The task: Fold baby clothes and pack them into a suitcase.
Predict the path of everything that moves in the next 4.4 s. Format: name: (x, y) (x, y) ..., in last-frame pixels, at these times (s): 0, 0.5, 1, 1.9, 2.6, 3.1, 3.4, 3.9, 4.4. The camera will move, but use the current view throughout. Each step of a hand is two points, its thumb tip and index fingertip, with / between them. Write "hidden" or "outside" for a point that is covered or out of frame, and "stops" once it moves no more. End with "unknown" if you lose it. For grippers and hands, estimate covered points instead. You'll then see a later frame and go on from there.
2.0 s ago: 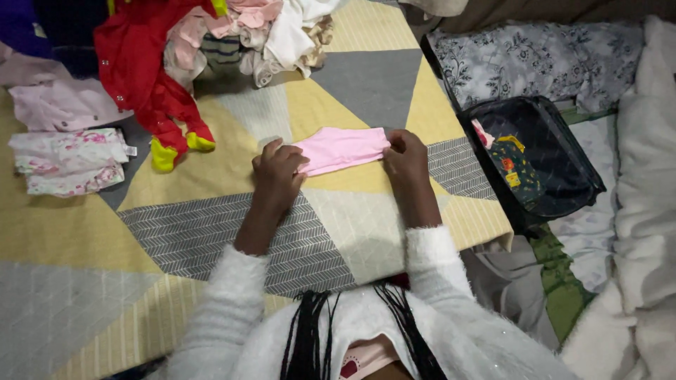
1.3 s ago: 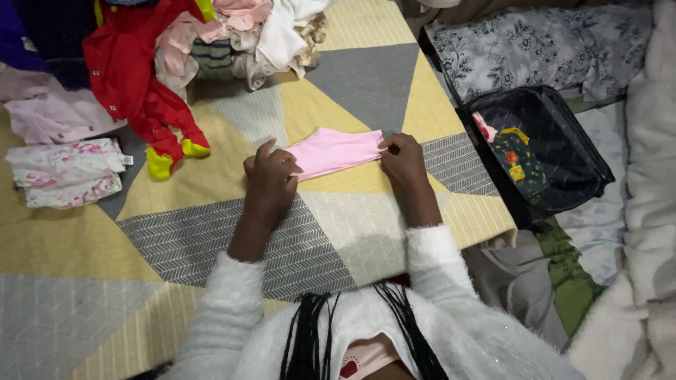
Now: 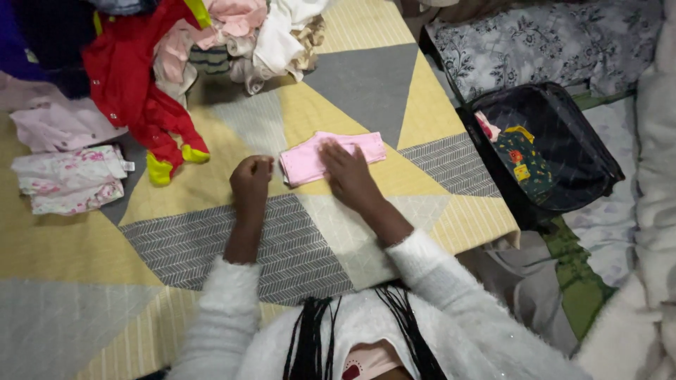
left hand: (269, 161)/(274, 161) (280, 169)/(277, 156) (295, 169)/(280, 150) (287, 158)/(280, 146) (298, 169)/(302, 158) (309, 181)/(307, 157) (305, 178)/(303, 157) (306, 171)/(300, 154) (304, 165)/(296, 158)
right hand: (327, 174)/(320, 150) (305, 195)/(299, 170) (308, 196)/(300, 169) (319, 174)/(313, 165) (326, 171)/(328, 156) (306, 190)/(309, 156) (312, 180)/(319, 149) stops

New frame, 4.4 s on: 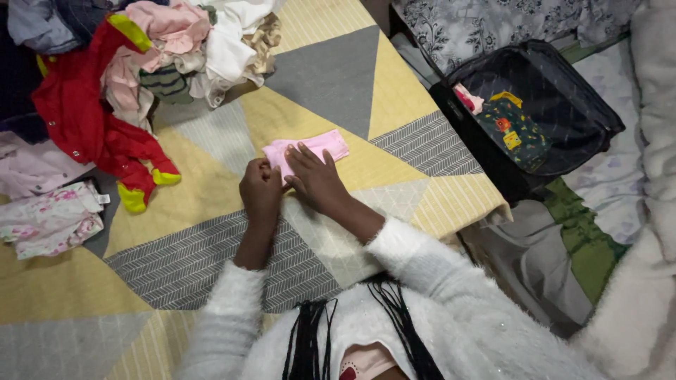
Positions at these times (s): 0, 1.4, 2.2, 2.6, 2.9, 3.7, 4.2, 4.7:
pink baby pants: (304, 152) (289, 157) (289, 152) (295, 153) (294, 154) (288, 155) (299, 148) (290, 160)
left hand: (277, 168)/(268, 163) (270, 171)/(268, 153) (305, 186)/(304, 163) (307, 188)/(298, 155) (288, 178)/(294, 172) (273, 171)/(277, 156) (286, 175)/(293, 159) (277, 168)/(281, 159)
right hand: (288, 181)/(289, 153) (291, 185)/(286, 153) (304, 164)/(299, 142) (276, 189)/(284, 151) (287, 180)/(296, 149) (291, 171)/(298, 152) (295, 163)/(306, 151) (297, 167)/(302, 150)

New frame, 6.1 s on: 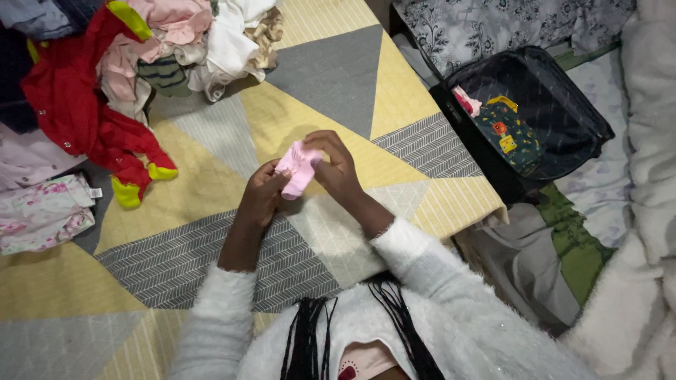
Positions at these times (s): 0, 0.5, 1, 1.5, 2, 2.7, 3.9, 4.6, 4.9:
pink baby pants: (298, 169) (298, 169) (290, 165) (285, 166) (283, 157) (375, 100) (456, 74) (451, 99) (444, 110)
left hand: (286, 171)/(293, 162) (292, 177)/(287, 158) (265, 161)/(276, 158) (278, 166)/(270, 155) (269, 160)/(269, 156) (353, 111)/(352, 111) (400, 58)/(417, 65) (416, 66)/(430, 74) (422, 68)/(434, 77)
right hand: (311, 164)/(302, 154) (301, 163)/(303, 157) (299, 175)/(298, 171) (295, 167)/(296, 156) (305, 153)/(302, 139) (382, 98)/(371, 95) (452, 77)/(449, 76) (462, 107)/(465, 102) (454, 111)/(453, 105)

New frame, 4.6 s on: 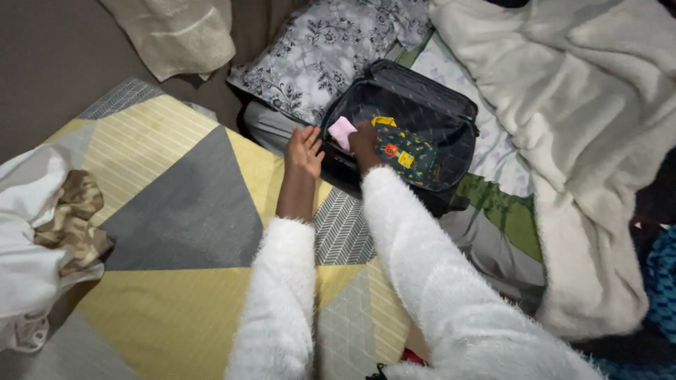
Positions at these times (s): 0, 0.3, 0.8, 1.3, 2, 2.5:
pink baby pants: (342, 132) (342, 142) (340, 141) (341, 143) (339, 140) (343, 147)
left hand: (294, 129)/(312, 126) (301, 129)/(317, 128) (307, 128)/(320, 126) (309, 128)/(321, 126) (305, 128)/(323, 125) (287, 121)/(292, 113)
right hand: (356, 134)/(355, 128) (351, 139)/(347, 133) (352, 133)/(352, 134) (348, 144)/(354, 142) (343, 146)/(351, 144) (325, 115)/(330, 115)

